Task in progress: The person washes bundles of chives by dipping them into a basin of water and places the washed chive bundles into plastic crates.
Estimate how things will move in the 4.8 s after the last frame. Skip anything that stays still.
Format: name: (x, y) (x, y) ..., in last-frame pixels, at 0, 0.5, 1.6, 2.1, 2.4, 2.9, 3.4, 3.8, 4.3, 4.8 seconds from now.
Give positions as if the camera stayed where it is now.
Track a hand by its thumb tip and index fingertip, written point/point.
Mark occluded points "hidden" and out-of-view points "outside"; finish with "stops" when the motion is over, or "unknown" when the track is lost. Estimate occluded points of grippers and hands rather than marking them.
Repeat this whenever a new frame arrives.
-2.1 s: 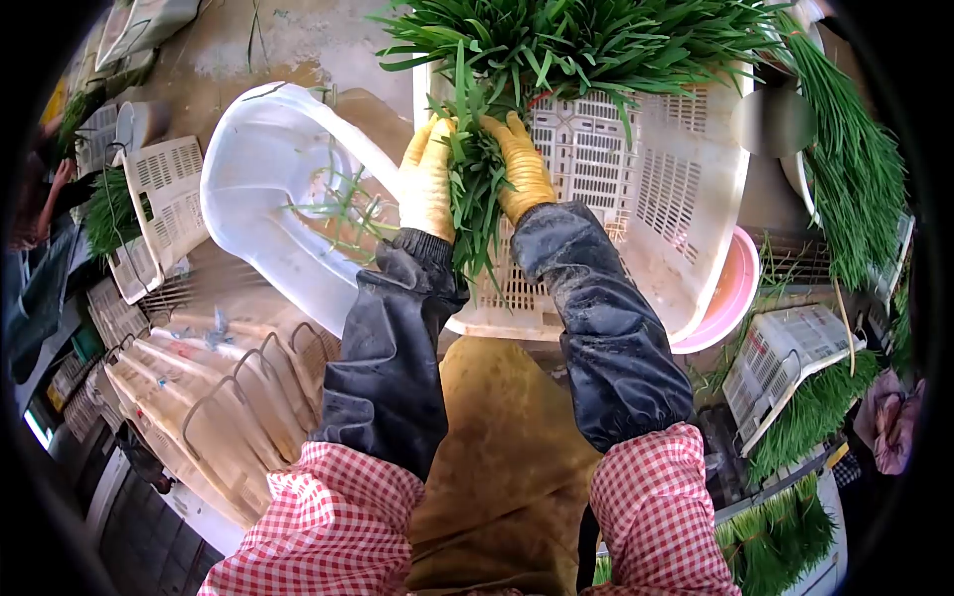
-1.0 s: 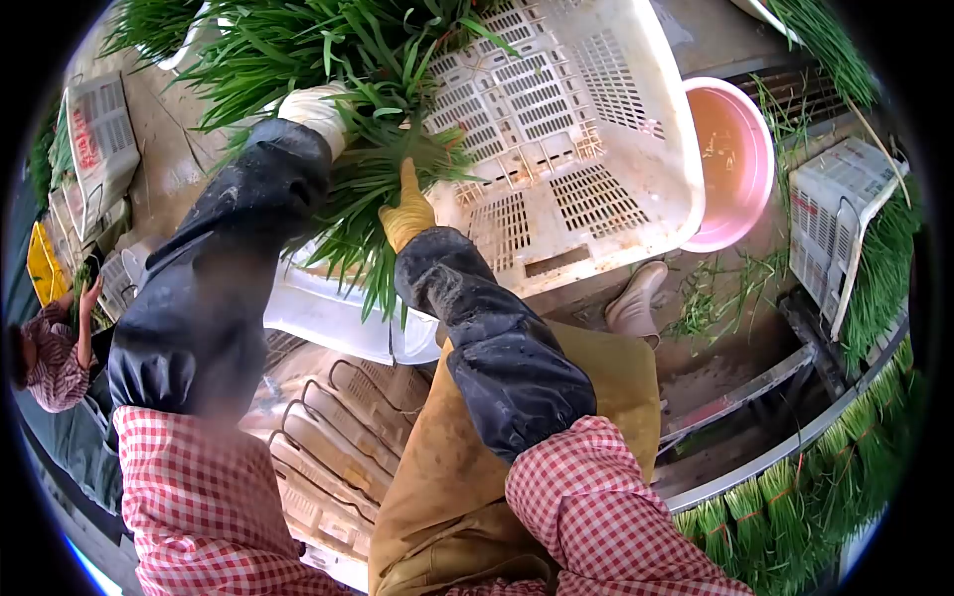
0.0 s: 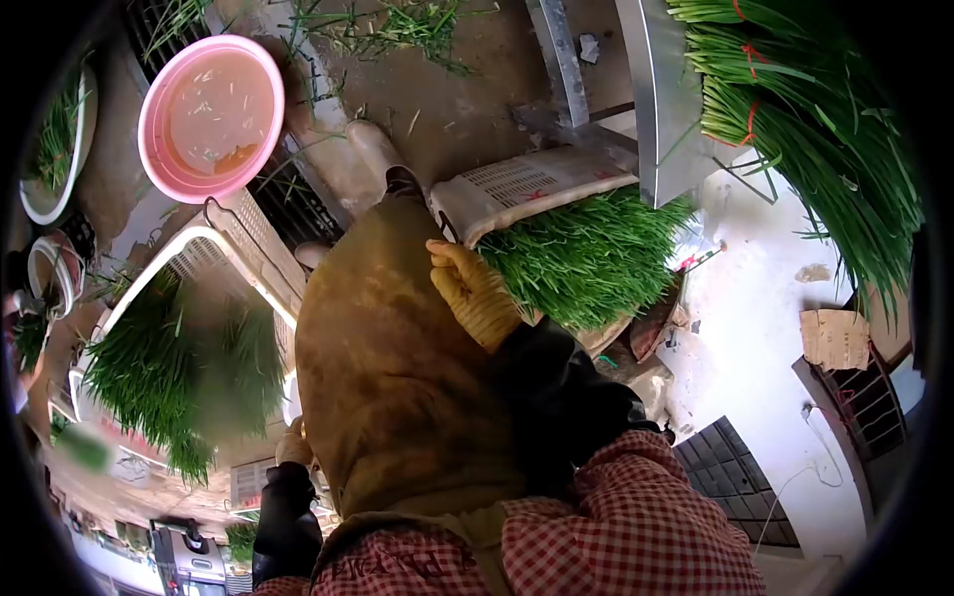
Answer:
tied chive bundle: hidden (551, 281) (551, 281) (551, 281) (536, 271) (526, 292) (616, 454) (412, 408) hidden outside
left hand: (315, 427)/(309, 415) (246, 414)/(248, 407) (297, 401)/(302, 394) (280, 425)/(284, 419) (290, 414)/(292, 408) (286, 402)/(290, 394) (399, 379)/(429, 372) outside/(310, 573) unknown
right hand: (438, 284)/(436, 257) (480, 379)/(479, 382) (485, 246)/(496, 252) (476, 312)/(491, 298) (492, 229)/(489, 221) (534, 313)/(521, 296) (645, 497)/(651, 474) (593, 424)/(611, 390) unknown

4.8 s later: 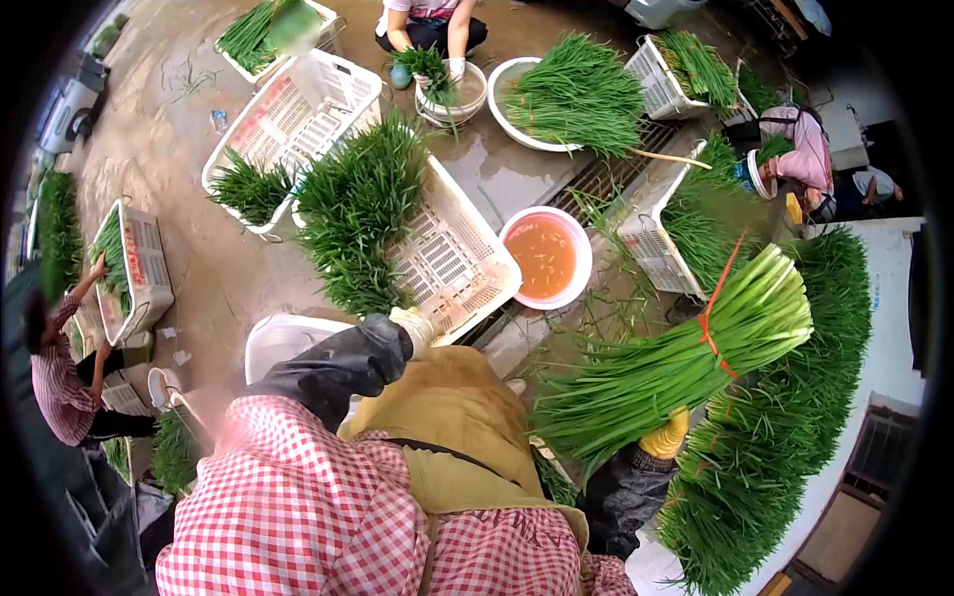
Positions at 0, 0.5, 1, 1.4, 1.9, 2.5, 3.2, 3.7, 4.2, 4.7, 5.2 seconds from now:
tied chive bundle: (683, 362) (494, 302) (405, 276) (391, 280) (386, 295) stops
tied chive bundle: hidden hidden hidden hidden (523, 472) (521, 478) (542, 492) (576, 502) (582, 342) (455, 207) (436, 201)
left hand: (450, 357)/(451, 327) (506, 346)/(466, 292) (399, 274)/(398, 255) (377, 249)/(375, 244) (394, 299)/(411, 268) (469, 398)/(473, 388) (498, 429)/(508, 424) (543, 443)/(523, 454) (474, 288)/(495, 311) (318, 409)/(342, 418) (348, 439)/(360, 447)
right hand: (673, 400)/(679, 362) (516, 285)/(493, 285) (419, 267)/(403, 269) (475, 342)/(465, 343) (525, 479)/(518, 478) (538, 474)/(550, 477) (550, 515)/(554, 510) (597, 525)/(606, 514) (578, 357)/(582, 333) (446, 190)/(442, 187) (421, 207)/(421, 179)

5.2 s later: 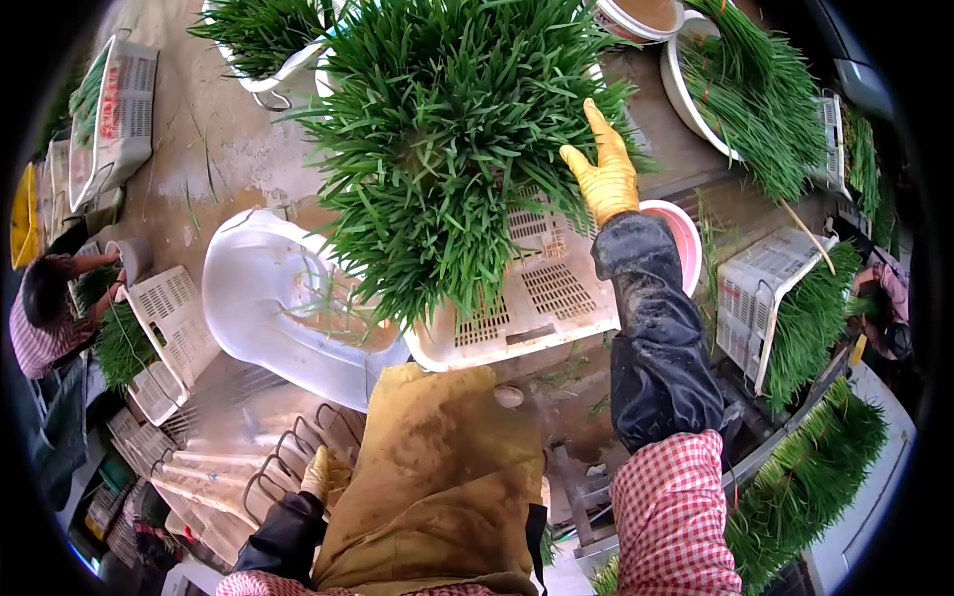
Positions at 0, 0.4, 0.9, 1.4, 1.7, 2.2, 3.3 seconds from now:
tied chive bundle: hidden hidden hidden (515, 517) (515, 517) (495, 505) outside
left hand: (322, 444)/(335, 447) (525, 201)/(548, 123) (539, 125)/(555, 109) (523, 390)/(556, 364) (487, 418)/(495, 402) (476, 426)/(478, 413) (646, 574)/(635, 566)
right hand: (571, 154)/(595, 107) (593, 189)/(658, 150) (582, 167)/(599, 136) (551, 479)/(566, 467) (453, 528)/(447, 524) (454, 520)/(470, 512) outside

